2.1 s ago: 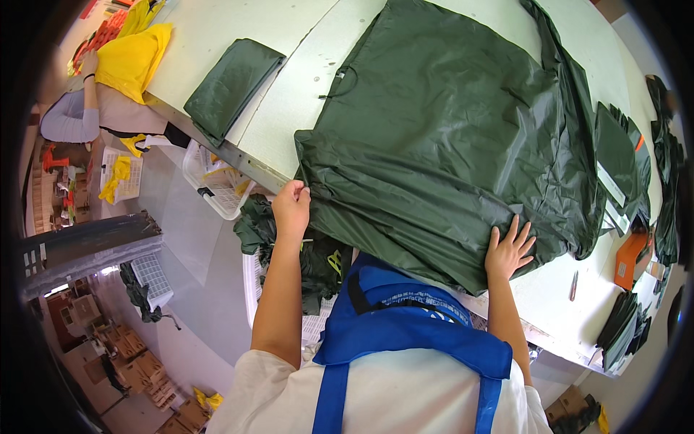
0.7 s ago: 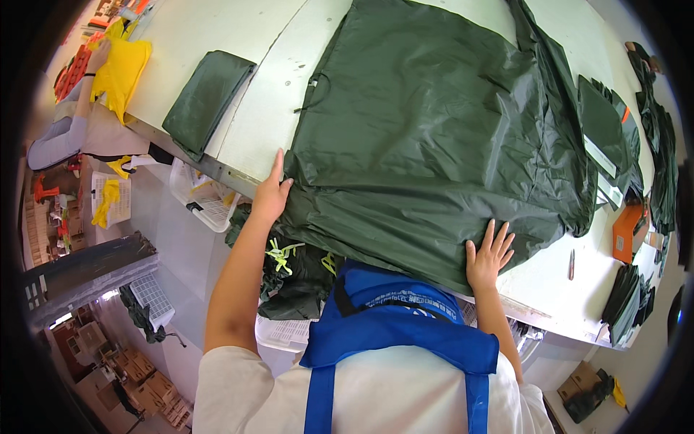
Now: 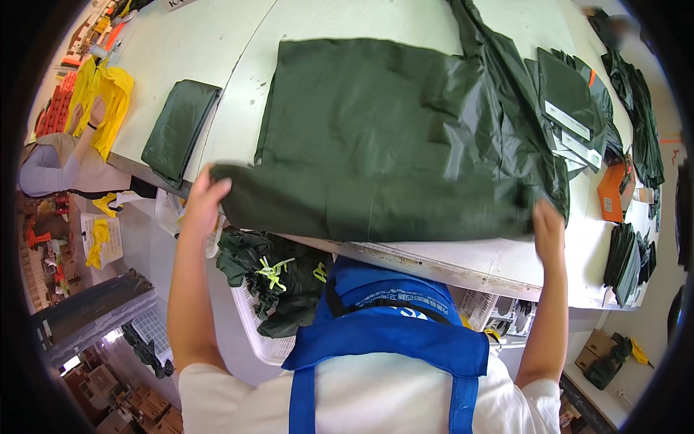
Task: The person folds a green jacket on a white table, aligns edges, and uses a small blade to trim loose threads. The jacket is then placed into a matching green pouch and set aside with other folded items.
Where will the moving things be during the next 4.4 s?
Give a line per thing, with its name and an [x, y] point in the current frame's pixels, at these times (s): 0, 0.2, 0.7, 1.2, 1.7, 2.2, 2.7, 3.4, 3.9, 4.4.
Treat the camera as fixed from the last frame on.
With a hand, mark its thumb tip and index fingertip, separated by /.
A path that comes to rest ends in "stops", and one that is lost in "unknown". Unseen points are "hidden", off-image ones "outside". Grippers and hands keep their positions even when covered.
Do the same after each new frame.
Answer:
dark green rain jacket: [401, 157] [406, 152] [417, 165] [404, 164] [414, 181] [435, 133] [422, 161] [430, 161] [431, 157] [434, 146]
small metal thread snips: [562, 238] [562, 238] [562, 238] [562, 238] [562, 238] [562, 238] [562, 238] [567, 249] [482, 93] [489, 109]
left hand: [229, 182]/[228, 163] [259, 152]/[259, 156] [250, 201]/[240, 204] [260, 75]/[253, 75] [296, 61]/[294, 45] [467, 136]/[473, 117] [480, 190]/[493, 188] [456, 109]/[458, 99] [459, 110]/[462, 105] [470, 116]/[468, 109]
right hand: [534, 208]/[534, 214] [505, 147]/[508, 147] [535, 229]/[539, 241] [508, 76]/[519, 77] [521, 72]/[529, 76] [506, 24]/[491, 21] [523, 192]/[524, 173] [561, 262]/[565, 258] [475, 100]/[482, 104] [483, 122]/[486, 118]

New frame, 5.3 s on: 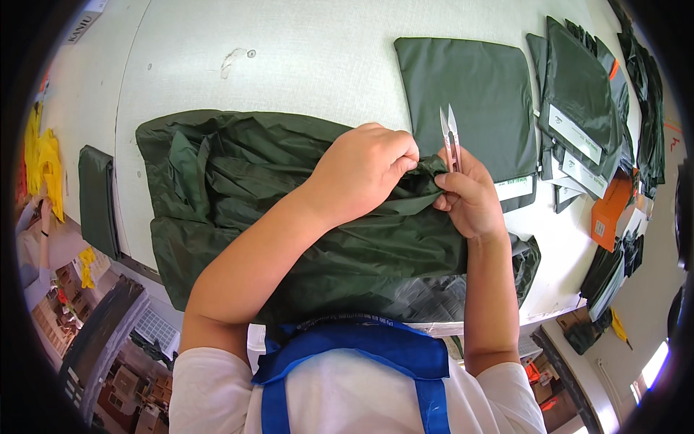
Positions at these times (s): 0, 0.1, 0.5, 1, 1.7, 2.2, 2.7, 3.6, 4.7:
small metal thread snips: [451, 141] [450, 141] [445, 144] [470, 155] [448, 173] [456, 162] [441, 161] [436, 157] [435, 156]
left hand: [408, 164]/[407, 160] [408, 161]/[407, 160] [406, 160]/[403, 157] [411, 164]/[411, 158] [411, 161]/[409, 159] [393, 146]/[400, 142] [402, 153]/[403, 149] [402, 152]/[401, 150] [403, 149]/[398, 145]
right hand: [438, 177]/[444, 165] [436, 177]/[443, 166] [432, 178]/[441, 168] [472, 170]/[474, 147] [457, 188]/[459, 164] [467, 181]/[471, 151] [456, 180]/[458, 154] [450, 173]/[452, 154] [449, 170]/[455, 152]

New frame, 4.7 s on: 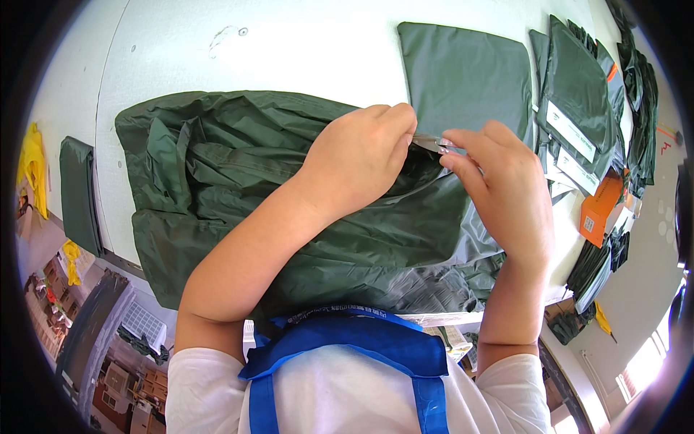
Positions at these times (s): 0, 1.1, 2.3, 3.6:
dark green rain jacket: [336, 230] [341, 248] [332, 246] [333, 244]
small metal thread snips: [442, 146] [452, 155] [452, 164] [437, 159]
left hand: [405, 137]/[401, 133] [405, 159]/[405, 145] [391, 151]/[387, 147] [393, 147]/[388, 145]
right hand: [455, 162]/[460, 143] [426, 165]/[432, 156] [452, 175]/[462, 158] [440, 169]/[448, 154]

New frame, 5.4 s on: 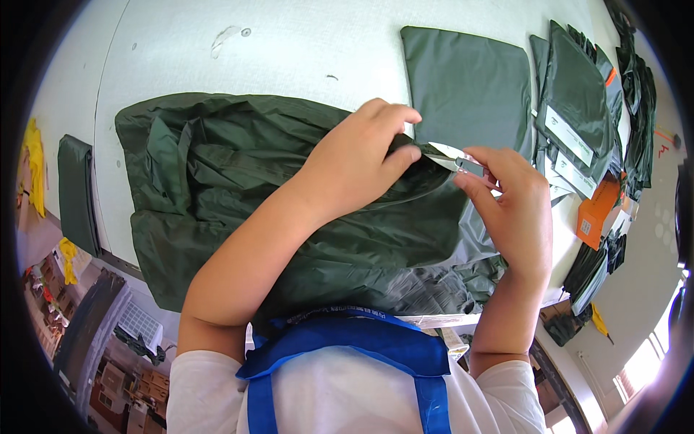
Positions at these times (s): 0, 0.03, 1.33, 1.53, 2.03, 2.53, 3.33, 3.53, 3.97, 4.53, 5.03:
dark green rain jacket: [334, 233] [334, 233] [353, 209] [363, 212] [305, 218] [264, 302] [336, 378] [334, 365] [332, 351] [339, 369] [340, 377]
small metal thread snips: [460, 162] [460, 162] [532, 179] [532, 179] [532, 179] [532, 179] [532, 179] [527, 150] [537, 199] [403, 393] [448, 385]
left hand: [403, 141]/[404, 131] [405, 144]/[407, 135] [415, 98]/[398, 95] [429, 88]/[404, 86] [182, 123]/[151, 112] [254, 344]/[251, 342] [360, 386]/[350, 372] [336, 381]/[343, 369] [320, 389]/[347, 359] [324, 396]/[351, 375] [324, 392]/[347, 367]
right hand: [464, 180]/[473, 158] [465, 181]/[474, 158] [491, 253]/[509, 224] [498, 260]/[501, 254] [397, 218]/[407, 174] [297, 326]/[293, 230] [496, 186]/[509, 164] [514, 155]/[537, 148] [531, 212]/[525, 199] [394, 381]/[403, 370] [422, 374]/[434, 347]

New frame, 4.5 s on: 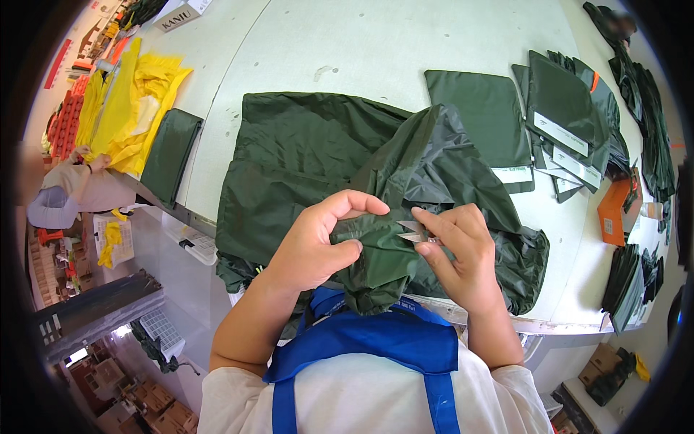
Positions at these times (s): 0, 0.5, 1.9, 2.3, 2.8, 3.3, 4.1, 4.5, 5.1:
dark green rain jacket: [374, 195] [374, 207] [371, 209] [381, 204] [386, 206] [369, 200] [372, 194] [377, 192] [350, 181]
small metal thread snips: [423, 233] [455, 208] [478, 242] [458, 257] [446, 245] [537, 188] [551, 199] stops
left hand: [356, 247]/[382, 210] [358, 235]/[380, 196] [395, 251]/[395, 237] [393, 241]/[390, 224] [393, 244]/[387, 230] [360, 243]/[366, 224] [380, 235]/[384, 234] [271, 146]/[271, 105] [257, 126]/[260, 107]
right hand: [417, 248]/[421, 216] [439, 227]/[443, 197] [433, 246]/[442, 246] [450, 275]/[473, 249] [452, 264]/[468, 246] [533, 189]/[551, 186] [422, 182]/[434, 183] [443, 178]/[459, 153] [446, 125]/[448, 129]

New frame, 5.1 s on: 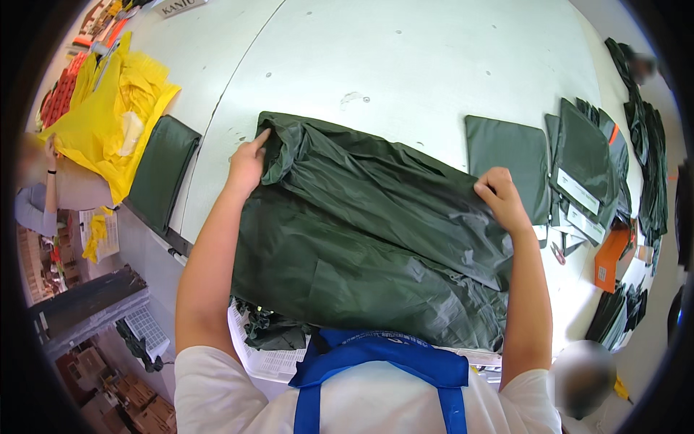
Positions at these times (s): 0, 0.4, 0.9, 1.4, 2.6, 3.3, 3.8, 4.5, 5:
dark green rain jacket: [374, 233] [371, 233] [362, 226] [369, 228] [409, 296] [383, 284] [372, 299] [452, 291] [428, 308]
left hand: [266, 151]/[271, 127] [276, 138]/[261, 118] [252, 129]/[244, 120] [288, 113]/[291, 92] [284, 259]/[279, 229] [261, 243]/[248, 224] [259, 284]/[259, 248] [412, 323]/[425, 311] [183, 199]/[174, 194]
right hand: [481, 183]/[481, 187] [480, 171]/[487, 178] [483, 170]/[489, 176] [486, 178]/[496, 175] [530, 301]/[530, 298] [406, 313]/[424, 288] [338, 277]/[362, 251] [455, 303]/[476, 283] [466, 318]/[495, 297]

